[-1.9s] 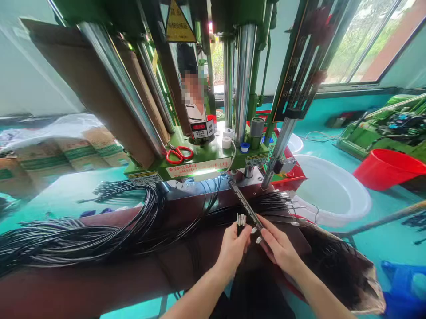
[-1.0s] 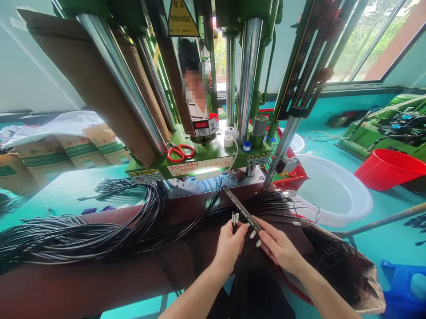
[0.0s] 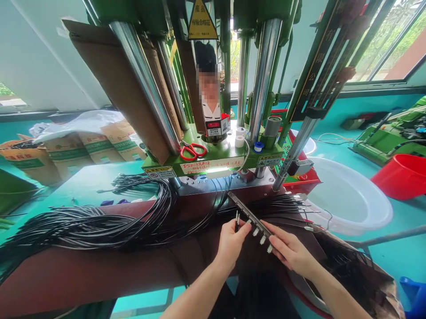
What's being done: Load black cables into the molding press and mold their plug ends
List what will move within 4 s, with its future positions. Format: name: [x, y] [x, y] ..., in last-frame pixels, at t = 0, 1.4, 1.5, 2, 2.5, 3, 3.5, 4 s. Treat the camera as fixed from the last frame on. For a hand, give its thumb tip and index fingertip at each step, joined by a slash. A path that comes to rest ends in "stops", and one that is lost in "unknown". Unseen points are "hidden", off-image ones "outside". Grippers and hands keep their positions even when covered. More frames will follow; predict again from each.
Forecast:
long metal plug holder bar: [251, 217] [251, 218] [251, 219] [250, 223] [253, 221] [243, 197] [224, 195] [226, 196]
bunch of black cables with plugs: [245, 239] [245, 247] [245, 248] [244, 250] [247, 248] [239, 219] [228, 213] [231, 210]
left hand: [252, 221]/[247, 229] [237, 211]/[236, 231] [238, 212]/[235, 234] [236, 214]/[226, 233] [230, 208]/[237, 223] [205, 209]/[208, 215] [202, 198]/[202, 202] [203, 196]/[204, 199]
right hand: [269, 236]/[259, 222] [272, 235]/[260, 223] [272, 235]/[260, 224] [269, 238]/[257, 226] [275, 235]/[265, 224] [264, 197]/[256, 197] [244, 192]/[239, 191] [248, 186]/[244, 188]

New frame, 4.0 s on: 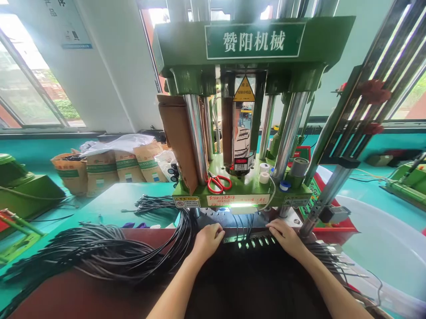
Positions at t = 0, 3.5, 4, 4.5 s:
long metal plug holder bar: hidden hidden [242, 197] [241, 207]
bunch of black cables with plugs: [244, 226] [231, 208] [245, 219] [251, 267]
left hand: [222, 232]/[222, 235] [239, 207]/[240, 200] [248, 208]/[260, 212] [261, 249]/[266, 258]

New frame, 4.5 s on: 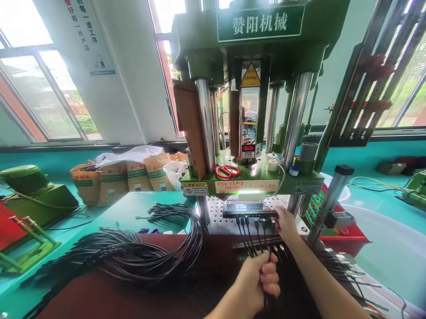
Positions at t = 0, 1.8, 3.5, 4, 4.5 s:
long metal plug holder bar: [256, 243] [256, 243] hidden hidden [246, 204]
long metal plug holder bar: [249, 214] [254, 231] hidden hidden hidden
bunch of black cables with plugs: [267, 269] [267, 269] [257, 229] [259, 232] [252, 224]
left hand: [270, 252]/[275, 261] [195, 231]/[195, 227] [260, 215]/[262, 217] [259, 213]/[261, 217] [236, 205]/[235, 204]
right hand: [274, 206]/[274, 211] [287, 229]/[279, 228] unknown

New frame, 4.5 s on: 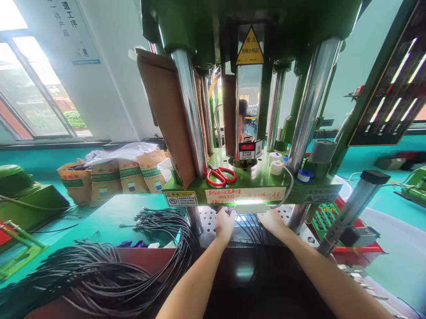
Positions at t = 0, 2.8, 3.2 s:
left hand: [233, 212]/[232, 210] [245, 214]/[245, 204] [243, 214]/[241, 205]
right hand: [257, 211]/[259, 211] [247, 214]/[248, 213] [251, 210]/[250, 210]

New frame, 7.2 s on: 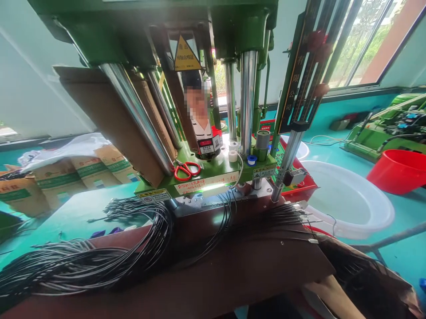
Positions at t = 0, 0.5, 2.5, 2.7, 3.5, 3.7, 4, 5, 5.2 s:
bunch of black cables with metal plugs: hidden hidden [298, 276] [289, 277] [213, 233] [296, 256] [305, 264] [293, 278] [288, 280]
right hand: [305, 271]/[299, 257] [307, 272]/[299, 255] [304, 233]/[290, 247] [298, 240]/[295, 253] [305, 247]/[303, 255] [304, 261]/[301, 271] [324, 235]/[309, 213] [275, 269]/[259, 251] [274, 251]/[261, 245]

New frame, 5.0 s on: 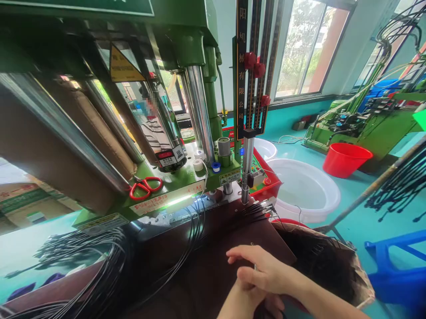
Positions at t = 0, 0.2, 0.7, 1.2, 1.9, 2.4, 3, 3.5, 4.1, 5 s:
long metal plug holder bar: hidden hidden hidden hidden [204, 211] [242, 222] [245, 223] [245, 219] [240, 221] [242, 221]
bunch of black cables with metal plugs: [257, 276] [253, 279] [208, 240] [226, 242] [223, 243] [234, 249] [244, 249] [238, 248] [235, 248] [227, 242]
left hand: [273, 274]/[279, 294] [263, 270]/[271, 278] [216, 231]/[220, 238] [237, 233]/[238, 237] [229, 234]/[234, 240] [250, 245]/[246, 253] [257, 249]/[250, 257] [249, 238]/[245, 251] [246, 237]/[243, 252] [238, 234]/[234, 242]
right hand: [237, 274]/[225, 257] [238, 254]/[229, 251] [259, 222]/[257, 227] [243, 277]/[237, 284] [225, 211]/[218, 209] [254, 233]/[254, 245] [256, 242]/[248, 234] [258, 239]/[252, 229] [254, 246]/[247, 231] [259, 240]/[251, 229]

